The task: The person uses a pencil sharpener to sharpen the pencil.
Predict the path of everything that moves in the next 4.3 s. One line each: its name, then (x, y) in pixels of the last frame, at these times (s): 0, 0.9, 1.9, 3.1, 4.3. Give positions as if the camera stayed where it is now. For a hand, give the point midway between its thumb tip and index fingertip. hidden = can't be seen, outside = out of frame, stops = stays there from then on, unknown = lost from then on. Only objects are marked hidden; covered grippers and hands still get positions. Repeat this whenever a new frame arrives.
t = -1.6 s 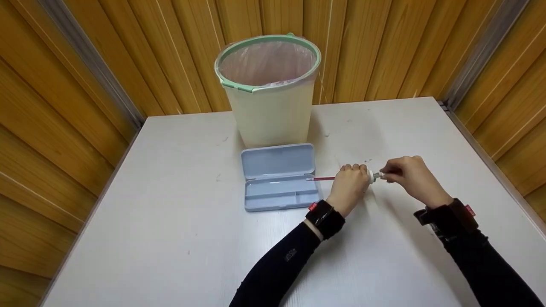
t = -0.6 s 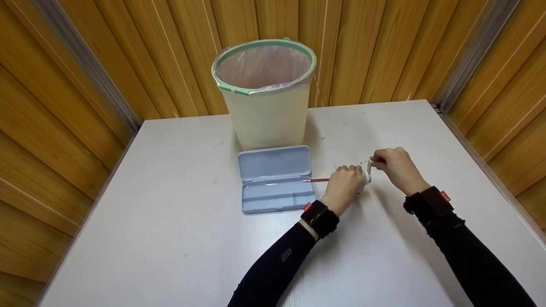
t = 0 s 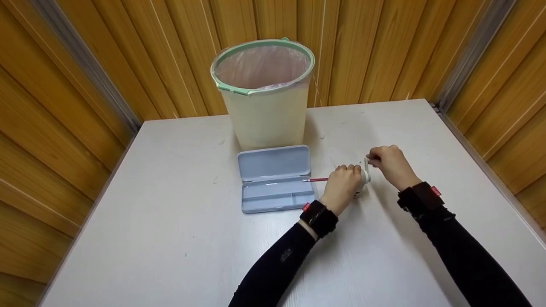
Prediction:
right hand: (373, 164) (368, 172) (371, 184) (373, 198) (380, 198)

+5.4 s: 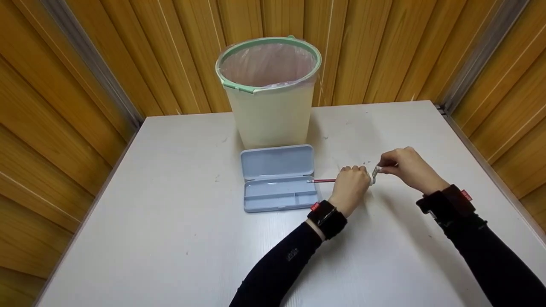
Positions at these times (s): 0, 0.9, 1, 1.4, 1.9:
right hand: (383, 174) (377, 166) (375, 167) (373, 176) (377, 186)

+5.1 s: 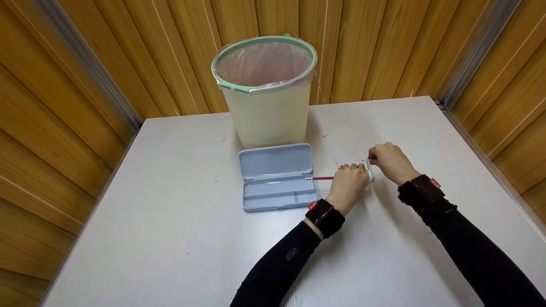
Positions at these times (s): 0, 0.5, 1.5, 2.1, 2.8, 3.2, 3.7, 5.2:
right hand: (374, 165) (372, 177) (380, 200) (385, 196) (384, 186) (385, 179) (380, 167) (377, 198)

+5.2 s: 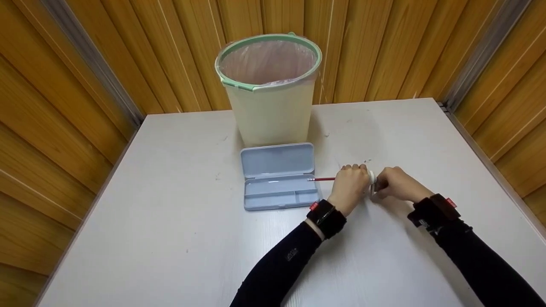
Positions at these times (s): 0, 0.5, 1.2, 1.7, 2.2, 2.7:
right hand: (379, 200) (385, 202) (386, 195) (386, 189) (386, 182) (383, 171)

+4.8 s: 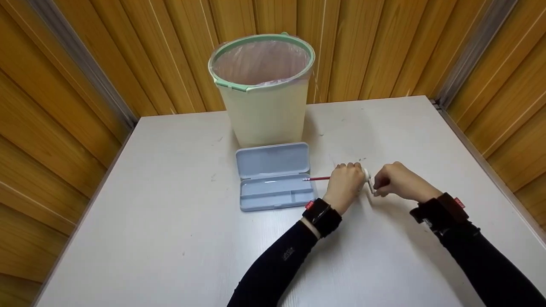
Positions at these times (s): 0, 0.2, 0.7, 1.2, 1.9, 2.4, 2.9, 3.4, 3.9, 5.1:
white hand-crank pencil sharpener: (363, 177) (363, 176) (363, 177) (363, 176) (362, 177) (361, 179) (359, 179) (354, 181) (348, 182) (348, 182)
left hand: (360, 176) (360, 176) (359, 175) (360, 175) (359, 174) (356, 175) (357, 180) (350, 174) (336, 179) (331, 184)
right hand: (380, 197) (382, 188) (377, 167) (371, 163) (370, 181) (368, 188) (371, 190) (366, 177) (347, 179) (347, 180)

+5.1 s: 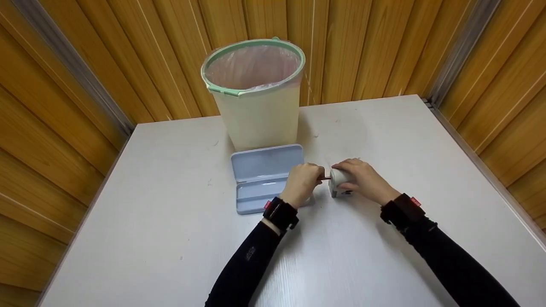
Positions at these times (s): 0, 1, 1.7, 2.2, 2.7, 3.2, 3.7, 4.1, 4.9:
red pencil: (322, 179) (316, 179) (316, 180) (315, 180) (291, 174) (277, 168) (265, 169) (262, 184) (262, 191)
left hand: (325, 185) (320, 185) (319, 186) (315, 186) (293, 180) (278, 175) (268, 176) (265, 190) (265, 194)

